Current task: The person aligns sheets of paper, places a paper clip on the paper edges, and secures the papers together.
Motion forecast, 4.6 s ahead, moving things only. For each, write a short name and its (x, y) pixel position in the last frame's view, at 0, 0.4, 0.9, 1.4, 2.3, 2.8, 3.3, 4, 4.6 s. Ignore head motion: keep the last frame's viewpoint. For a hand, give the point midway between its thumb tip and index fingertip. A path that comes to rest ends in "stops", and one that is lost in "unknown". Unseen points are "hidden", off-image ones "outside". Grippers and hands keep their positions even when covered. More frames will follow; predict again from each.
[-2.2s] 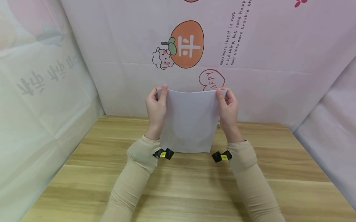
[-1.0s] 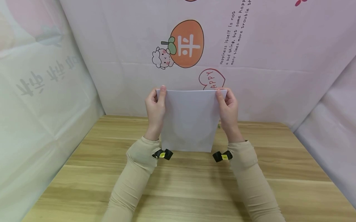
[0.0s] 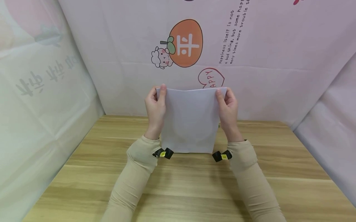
left hand: (169, 89) (169, 89) (169, 92) (168, 94) (164, 98) stops
right hand: (221, 90) (221, 91) (221, 92) (221, 94) (223, 100) (225, 105) (225, 109) (223, 113) (221, 116)

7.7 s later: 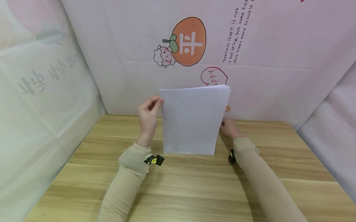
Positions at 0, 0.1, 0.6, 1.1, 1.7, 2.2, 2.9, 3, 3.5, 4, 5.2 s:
right hand: (224, 125) (224, 125) (225, 126) (225, 126) (226, 126) (225, 127) (226, 126) (226, 125) (226, 125) (227, 123) (229, 118)

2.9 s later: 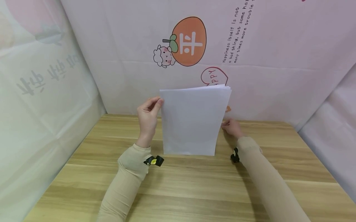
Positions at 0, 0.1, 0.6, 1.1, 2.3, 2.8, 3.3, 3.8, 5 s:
small green paper clip: hidden hidden hidden hidden hidden (226, 121) (228, 126) (230, 130) (232, 130)
right hand: (227, 126) (227, 125) (226, 126) (227, 123) (229, 118) (230, 118) (231, 122) (232, 126) (234, 128)

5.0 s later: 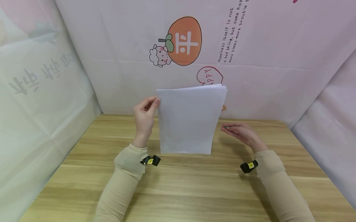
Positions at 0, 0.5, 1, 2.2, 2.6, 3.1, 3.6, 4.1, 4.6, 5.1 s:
small green paper clip: (228, 128) (227, 128) (228, 126) (231, 111) (231, 106) (230, 99) (222, 91) (209, 84) (197, 83) (189, 82)
right hand: (230, 127) (231, 126) (233, 124) (236, 109) (236, 104) (236, 96) (227, 89) (214, 83) (203, 80) (194, 79)

